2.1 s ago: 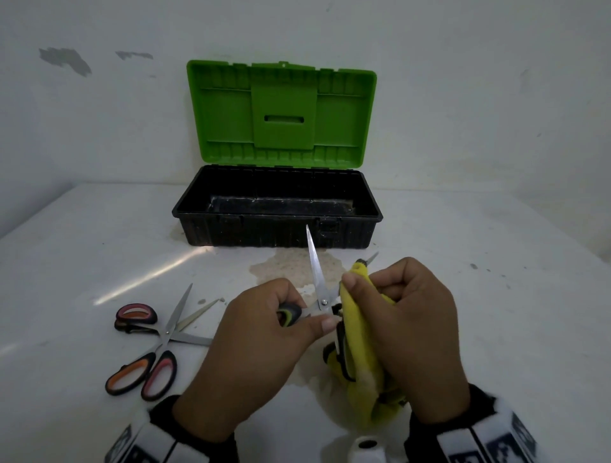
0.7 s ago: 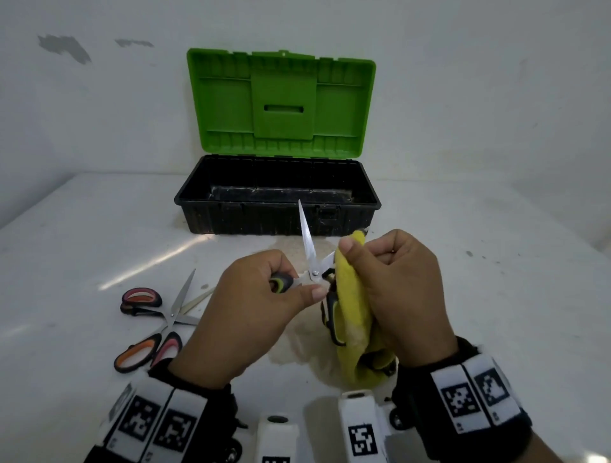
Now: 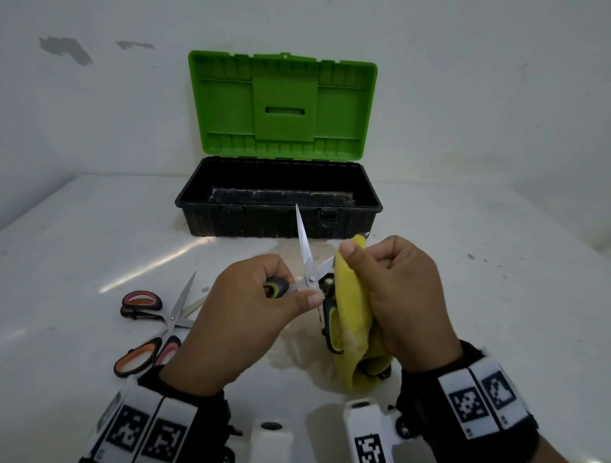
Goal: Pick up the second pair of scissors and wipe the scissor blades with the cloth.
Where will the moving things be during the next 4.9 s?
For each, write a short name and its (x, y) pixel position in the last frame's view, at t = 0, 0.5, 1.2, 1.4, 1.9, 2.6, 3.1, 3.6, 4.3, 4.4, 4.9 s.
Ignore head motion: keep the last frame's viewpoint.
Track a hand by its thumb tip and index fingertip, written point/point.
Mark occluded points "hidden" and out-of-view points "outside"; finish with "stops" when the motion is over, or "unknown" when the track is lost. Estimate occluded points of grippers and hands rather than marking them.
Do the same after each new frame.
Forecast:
yellow cloth: (355, 320) (372, 300) (343, 326) (343, 329) (354, 327) (339, 334) (358, 319) (357, 339) (349, 351) (338, 347) (372, 335)
left hand: (324, 290)/(290, 298) (323, 292)/(291, 297) (327, 275)/(296, 289) (328, 278)/(296, 291) (325, 274)/(298, 283) (328, 276)/(298, 283) (325, 279)/(295, 291) (323, 283)/(290, 294) (325, 278)/(299, 297) (325, 278)/(299, 298) (324, 289)/(297, 305)
right hand: (348, 238)/(365, 261) (369, 223)/(379, 247) (324, 270)/(331, 271) (326, 277)/(329, 279) (339, 254)/(347, 269) (326, 260)/(333, 280) (346, 239)/(355, 262) (335, 248)/(346, 270) (335, 264)/(345, 275) (333, 267)/(342, 279) (341, 256)/(352, 272)

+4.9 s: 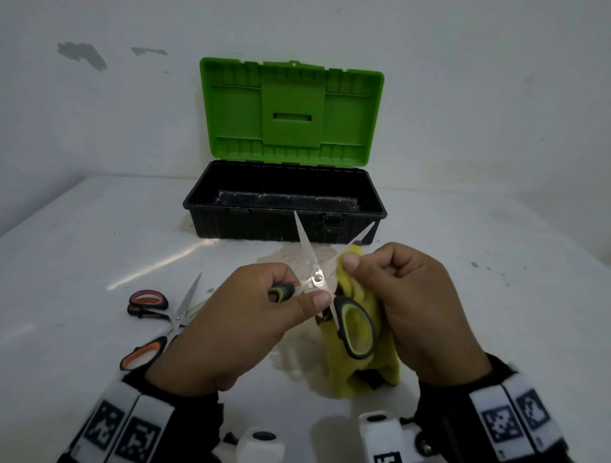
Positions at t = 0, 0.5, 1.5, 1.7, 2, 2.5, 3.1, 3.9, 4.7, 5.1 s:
black and green handled scissors: (318, 279) (310, 285) (313, 283) (315, 277) (306, 257) (301, 243) (292, 253) (299, 286) (301, 280) (297, 283)
yellow cloth: (375, 339) (373, 312) (356, 332) (356, 327) (343, 335) (329, 337) (312, 346) (353, 337) (343, 319) (339, 324)
left hand: (330, 292)/(302, 307) (321, 295)/(288, 306) (328, 295)/(294, 299) (321, 281)/(300, 294) (287, 270)/(288, 265) (272, 251)/(277, 245) (256, 228)/(287, 242) (295, 235)/(303, 277) (283, 242)/(283, 284) (277, 247)/(284, 282)
right hand: (347, 260)/(357, 277) (367, 239)/(373, 259) (342, 257)/(350, 276) (352, 250)/(359, 272) (338, 272)/(340, 288) (334, 269)/(332, 283) (311, 298)/(309, 305) (308, 281)/(317, 277) (332, 250)/(345, 268) (325, 256)/(339, 274)

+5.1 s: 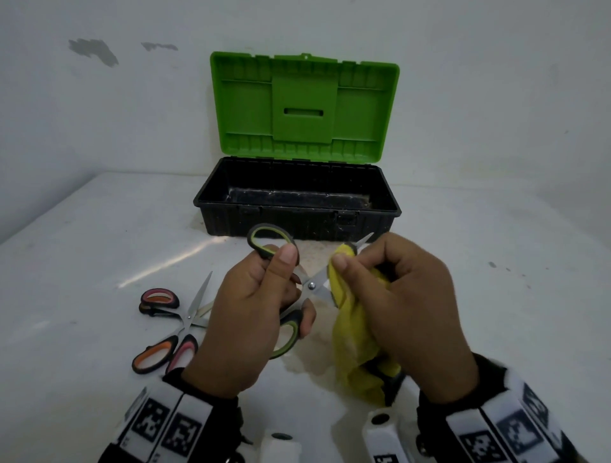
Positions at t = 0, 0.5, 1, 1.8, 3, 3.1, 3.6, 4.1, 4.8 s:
black and green handled scissors: (311, 285) (313, 284) (315, 277) (300, 286) (301, 281) (302, 281) (291, 289) (297, 283) (287, 288)
yellow cloth: (355, 329) (370, 313) (367, 312) (339, 351) (347, 344) (343, 339) (331, 351) (332, 347) (321, 350)
left hand: (291, 248)/(297, 283) (292, 242)/(291, 292) (293, 236)/(296, 278) (292, 236)/(288, 279) (281, 241)/(285, 277) (283, 240)/(289, 275) (289, 236)/(295, 280) (293, 240)/(292, 282) (289, 246)/(301, 285)
right hand: (340, 257)/(355, 276) (366, 230)/(379, 252) (358, 235)/(368, 245) (328, 290)/(314, 276) (341, 287)/(324, 276) (340, 280)/(323, 265) (323, 295)/(309, 283) (330, 294)/(316, 287) (316, 292)/(301, 279)

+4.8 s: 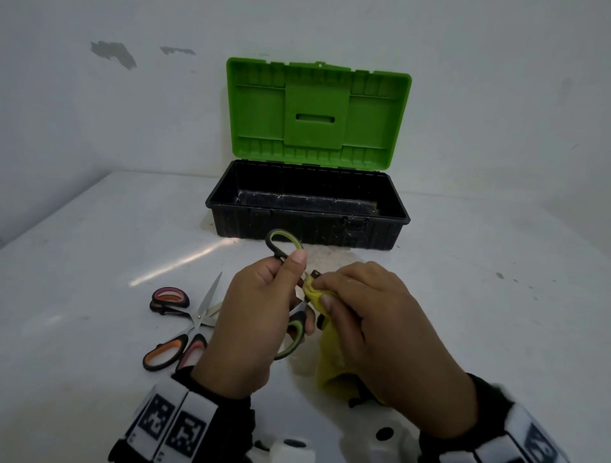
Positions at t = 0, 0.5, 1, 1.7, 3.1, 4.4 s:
black and green handled scissors: (301, 291) (311, 297) (319, 290) (308, 286) stops
yellow cloth: (332, 353) (339, 350) (359, 336) (368, 340) (350, 360) (382, 333)
right hand: (329, 296)/(314, 283) (331, 290)/(320, 272) (359, 264)/(355, 260) (387, 253)/(377, 244) (341, 298)/(332, 283) (415, 238)/(417, 246)

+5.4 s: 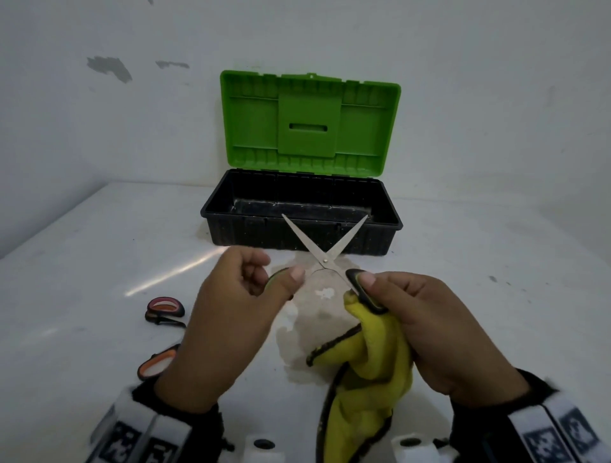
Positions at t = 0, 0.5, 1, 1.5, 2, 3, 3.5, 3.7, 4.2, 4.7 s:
black and green handled scissors: (325, 262) (304, 283) (310, 288) (320, 294) (322, 294) (317, 300) (309, 298) (309, 298) (309, 301) (307, 292)
yellow cloth: (372, 368) (375, 370) (371, 378) (371, 373) (372, 378) (372, 374) (384, 335) (378, 345) (377, 364) (392, 334)
left hand: (301, 270)/(280, 260) (316, 286)/(295, 306) (331, 295)/(309, 302) (335, 297)/(308, 311) (336, 296)/(310, 311) (336, 309)/(306, 320) (323, 304)/(293, 327) (323, 302)/(296, 324) (322, 307)/(298, 324) (319, 296)/(291, 320)
right hand: (363, 275)/(350, 300) (385, 291)/(372, 290) (326, 291)/(330, 278) (332, 278)/(347, 290) (332, 276)/(349, 286) (335, 278)/(361, 294) (386, 247)/(392, 264) (370, 269)/(367, 258) (361, 276)/(352, 267) (403, 250)/(394, 236)

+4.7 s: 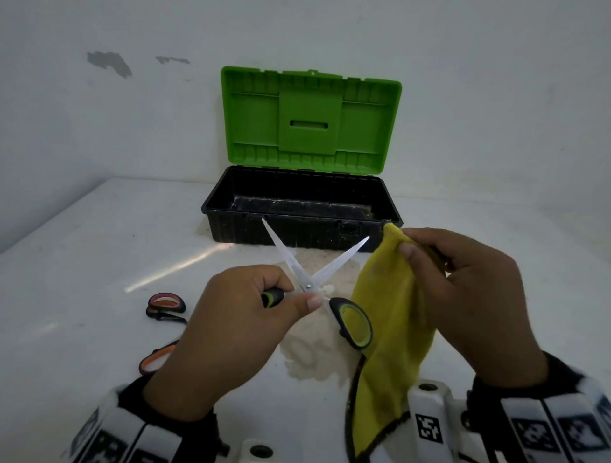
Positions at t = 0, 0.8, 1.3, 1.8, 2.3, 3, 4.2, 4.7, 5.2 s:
black and green handled scissors: (309, 287) (316, 294) (315, 296) (319, 294) (317, 295) (317, 293) (318, 300) (308, 291) (283, 300)
yellow cloth: (393, 329) (369, 369) (389, 328) (366, 370) (369, 373) (373, 365) (372, 367) (391, 342) (388, 350)
left hand: (322, 292)/(294, 316) (334, 301)/(304, 316) (327, 298)/(301, 316) (332, 300)/(304, 319) (333, 302)/(303, 323) (332, 299)/(306, 321) (334, 308)/(304, 324) (293, 298)/(281, 293) (282, 266)/(281, 285)
right hand: (405, 247)/(396, 233) (349, 280)/(345, 277) (405, 244)/(407, 242) (344, 288)/(338, 279) (346, 279)/(341, 272) (360, 259)/(357, 257) (348, 270)/(367, 284) (417, 259)/(417, 264) (411, 277)/(409, 275)

